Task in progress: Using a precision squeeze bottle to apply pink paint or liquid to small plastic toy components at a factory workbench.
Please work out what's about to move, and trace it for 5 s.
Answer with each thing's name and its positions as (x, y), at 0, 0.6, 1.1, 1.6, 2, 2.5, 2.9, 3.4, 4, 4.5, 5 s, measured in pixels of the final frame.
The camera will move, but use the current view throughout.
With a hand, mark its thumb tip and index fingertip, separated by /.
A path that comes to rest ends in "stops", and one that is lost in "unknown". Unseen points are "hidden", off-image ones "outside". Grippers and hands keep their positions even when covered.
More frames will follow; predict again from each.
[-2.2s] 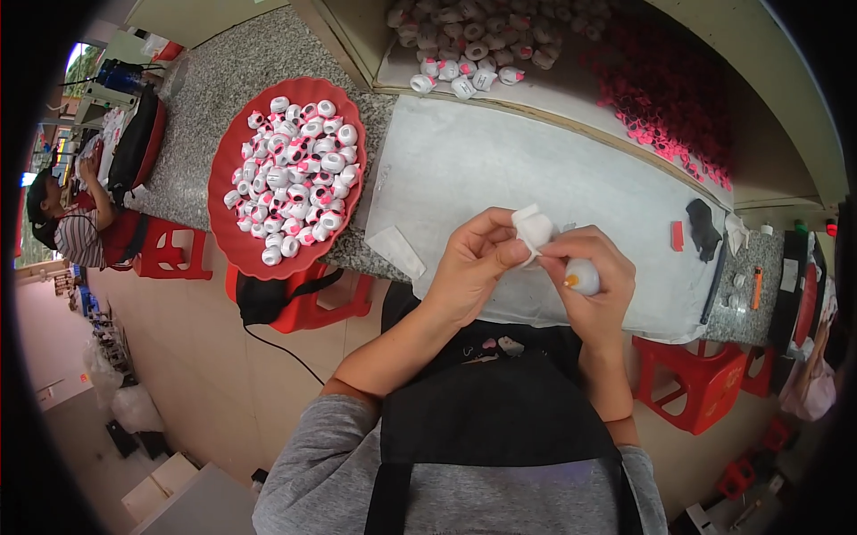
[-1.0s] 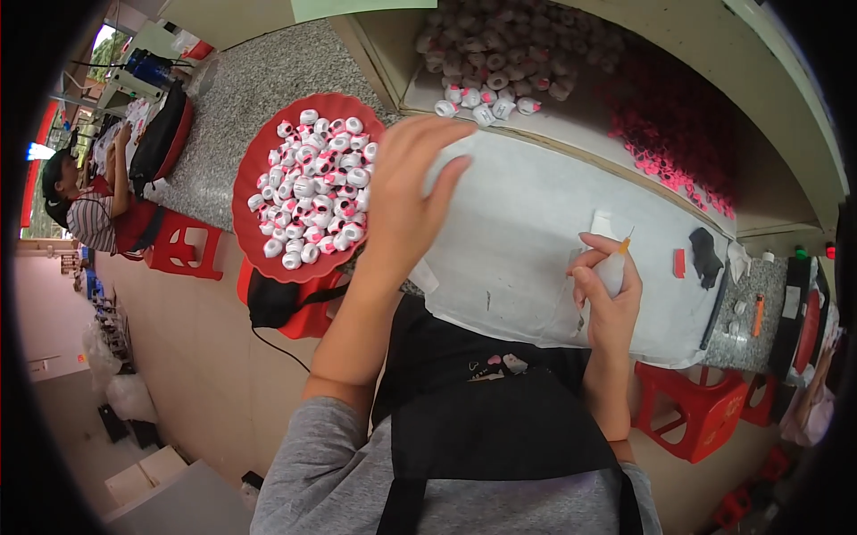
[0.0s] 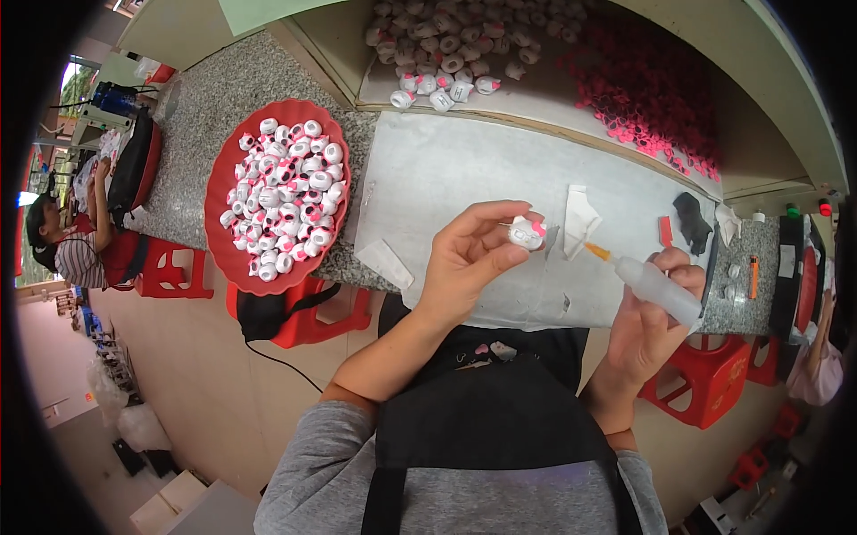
squeeze bottle with orange needle tip: (653, 288) (607, 338) (606, 342) (607, 339) (605, 338) (608, 335) (615, 158) (600, 149) (602, 241) (607, 271) (593, 277)
white toy cat head with pink bow: (528, 233) (530, 248) (531, 248) (535, 249) (535, 254) (534, 252) (445, 205) (435, 193) (534, 237) (546, 255) (539, 259)
tiny pink toy sunglasses: hidden hidden hidden hidden hidden hidden hidden (587, 130) (556, 230) (548, 264) (544, 266)
left hand: (524, 252)/(521, 209) (526, 276)/(524, 225) (528, 273)/(528, 226) (531, 274)/(532, 225) (534, 277)/(535, 234) (531, 276)/(537, 237) (454, 230)/(438, 185) (444, 218)/(426, 174) (531, 262)/(534, 214) (532, 269)/(546, 242) (530, 280)/(539, 244)
right hand: (655, 297)/(673, 274) (573, 363)/(634, 332) (570, 361)/(630, 337) (574, 357)/(632, 334) (570, 355)/(630, 333) (573, 352)/(630, 331) (601, 166)/(609, 140) (596, 152)/(598, 134) (557, 239)/(566, 231) (561, 269)/(569, 260) (551, 276)/(571, 250)

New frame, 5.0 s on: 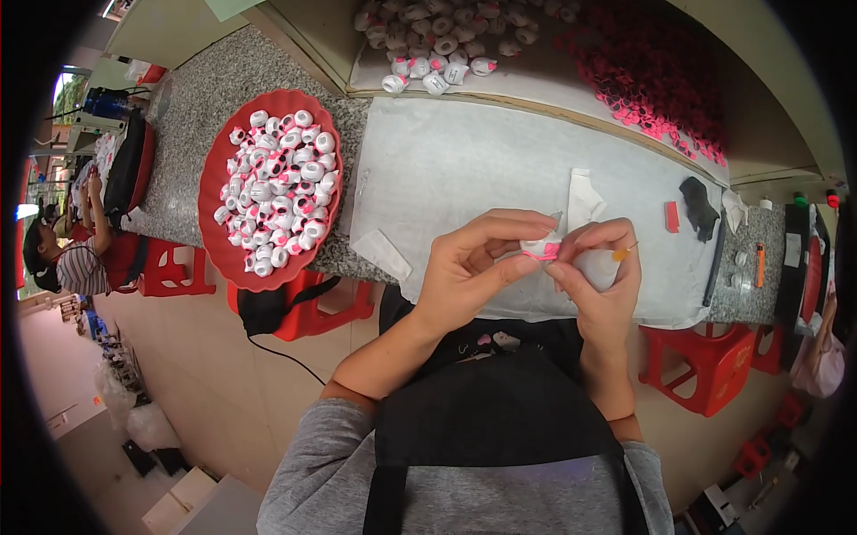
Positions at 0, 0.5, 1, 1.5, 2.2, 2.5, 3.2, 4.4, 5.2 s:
squeeze bottle with orange needle tip: (599, 266) (596, 271) (598, 269) (589, 262) (571, 248) (603, 255) (670, 259) (605, 330) (605, 332)
white toy cat head with pink bow: (541, 247) (550, 266) (554, 263) (545, 255) hidden hidden hidden hidden hidden
white toy cat head with pink bow: (483, 66) (483, 66) (483, 66) (483, 66) (483, 66) (504, 61) (534, 217) (527, 235) (530, 238)
tiny pink toy sunglasses: (546, 254) (552, 274) (554, 271) (544, 263) hidden hidden hidden hidden hidden
left hand: (532, 269)/(541, 231) (538, 285)/(550, 254) (538, 280)/(552, 250) (534, 278)/(544, 241) (284, 219)/(258, 200) (488, 80)/(500, 62) (531, 236)/(540, 202) (527, 262)/(526, 210) (530, 265)/(530, 211)
right hand: (554, 265)/(574, 238) (546, 283)/(554, 246) (550, 280)/(559, 246) (546, 274)/(549, 238) (539, 261)/(531, 208) (573, 263)/(578, 208) (667, 280)/(684, 244) (572, 343)/(631, 329) (572, 344)/(631, 330)

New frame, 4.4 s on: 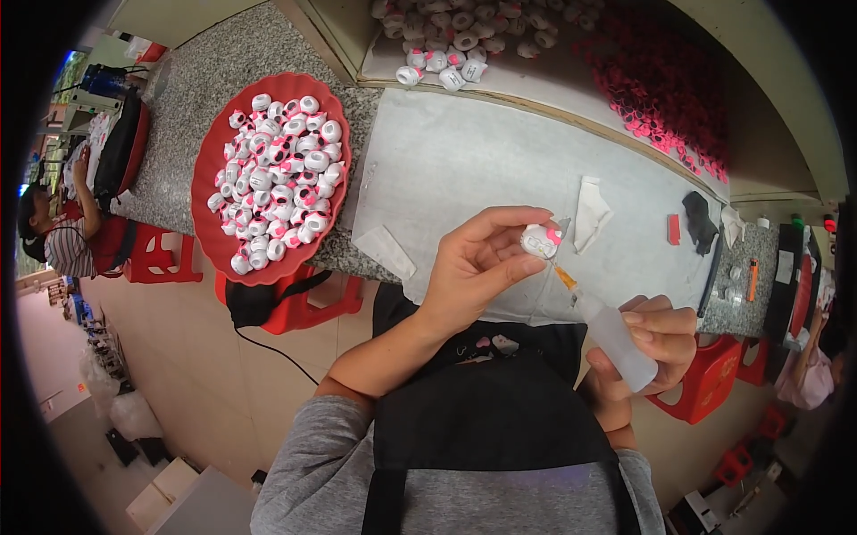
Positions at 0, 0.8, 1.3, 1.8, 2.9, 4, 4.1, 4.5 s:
squeeze bottle with orange needle tip: (616, 340) (616, 342) (612, 341) (645, 256) (608, 151) (629, 278) (624, 275) (618, 274)
white toy cat head with pink bow: (541, 241) (543, 245) (544, 245) (481, 196) (454, 187) (545, 239) (548, 243) (554, 253)
tiny pink toy sunglasses: hidden hidden hidden hidden (596, 127) (568, 277) (561, 272) (556, 261)
left hand: (540, 268)/(541, 215) (542, 272)/(545, 217) (542, 271)/(554, 228) (489, 223)/(482, 173) (464, 213)/(451, 161) (541, 260)/(545, 219) (539, 261)/(548, 224) (543, 273)/(555, 240)
right hand: (584, 351)/(641, 339) (584, 352)/(640, 341) (577, 354)/(637, 337) (628, 257)/(666, 246) (611, 144)/(608, 131) (579, 280)/(590, 272) (571, 276)/(583, 268) (567, 267)/(581, 257)

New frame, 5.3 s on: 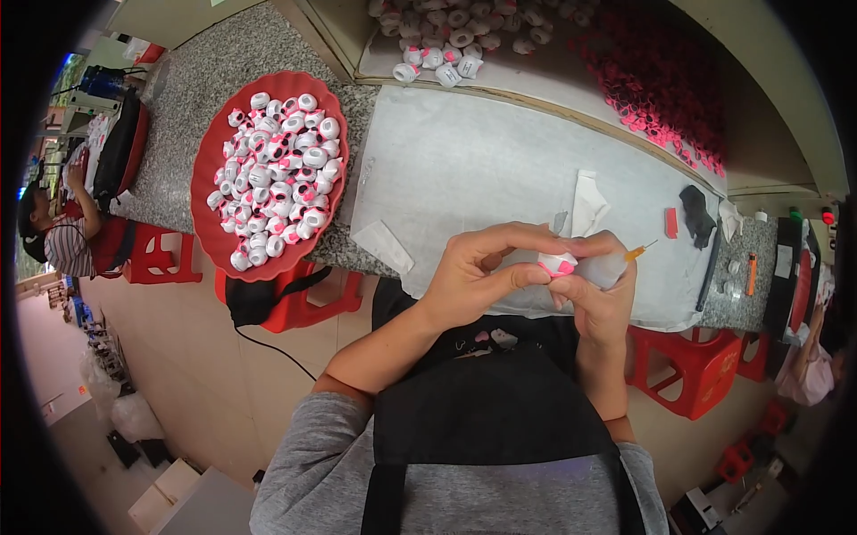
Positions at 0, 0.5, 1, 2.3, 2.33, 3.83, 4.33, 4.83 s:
squeeze bottle with orange needle tip: (603, 269) (593, 266) (528, 254) (664, 268) (665, 271) (611, 323) (608, 324) (610, 316)
white toy cat head with pink bow: (557, 263) (548, 255) (445, 244) hidden hidden hidden hidden hidden
white toy cat head with pink bow: (524, 44) (524, 44) (524, 44) (535, 219) (535, 220) (534, 229) stops
tiny pink toy sunglasses: (556, 272) (549, 263) (444, 256) hidden hidden hidden hidden hidden
left hand: (543, 278)/(557, 248) (531, 271)/(545, 238) (448, 270)/(445, 249) (531, 236)/(538, 207) (531, 240)/(538, 209) (530, 256)/(532, 206) (531, 259)/(536, 215) (524, 250)/(532, 215)
right hand: (553, 280)/(565, 250) (549, 274)/(560, 243) (480, 271)/(478, 219) (663, 281)/(679, 257) (663, 286)/(680, 258) (575, 334)/(634, 320) (576, 334)/(629, 317) (579, 324)/(633, 308)

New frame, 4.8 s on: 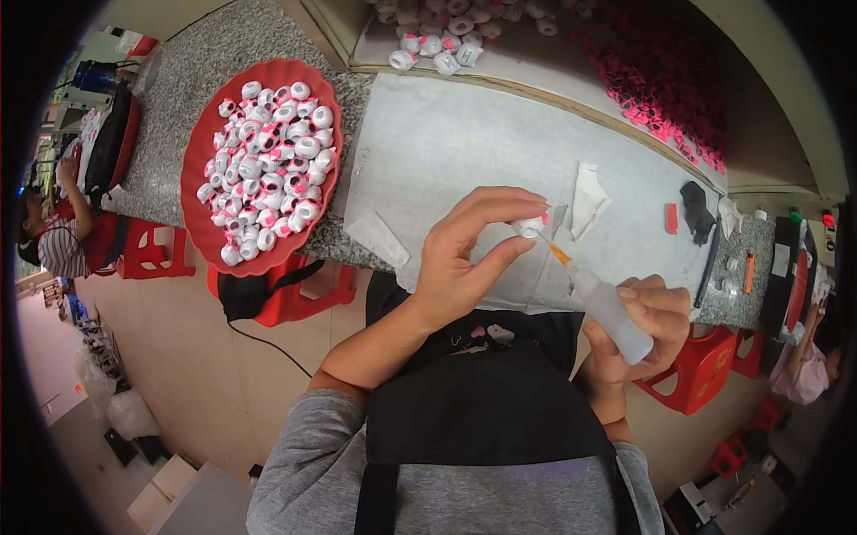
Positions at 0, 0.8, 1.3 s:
squeeze bottle with orange needle tip: (611, 314) (625, 95) (637, 215)
white toy cat head with pink bow: (530, 223) (459, 181) (507, 201)
left hand: (522, 246)/(531, 210) (470, 209)/(459, 161) (511, 225)/(507, 178)
right hand: (579, 323)/(634, 306) (616, 98)/(628, 95) (590, 207)/(594, 196)

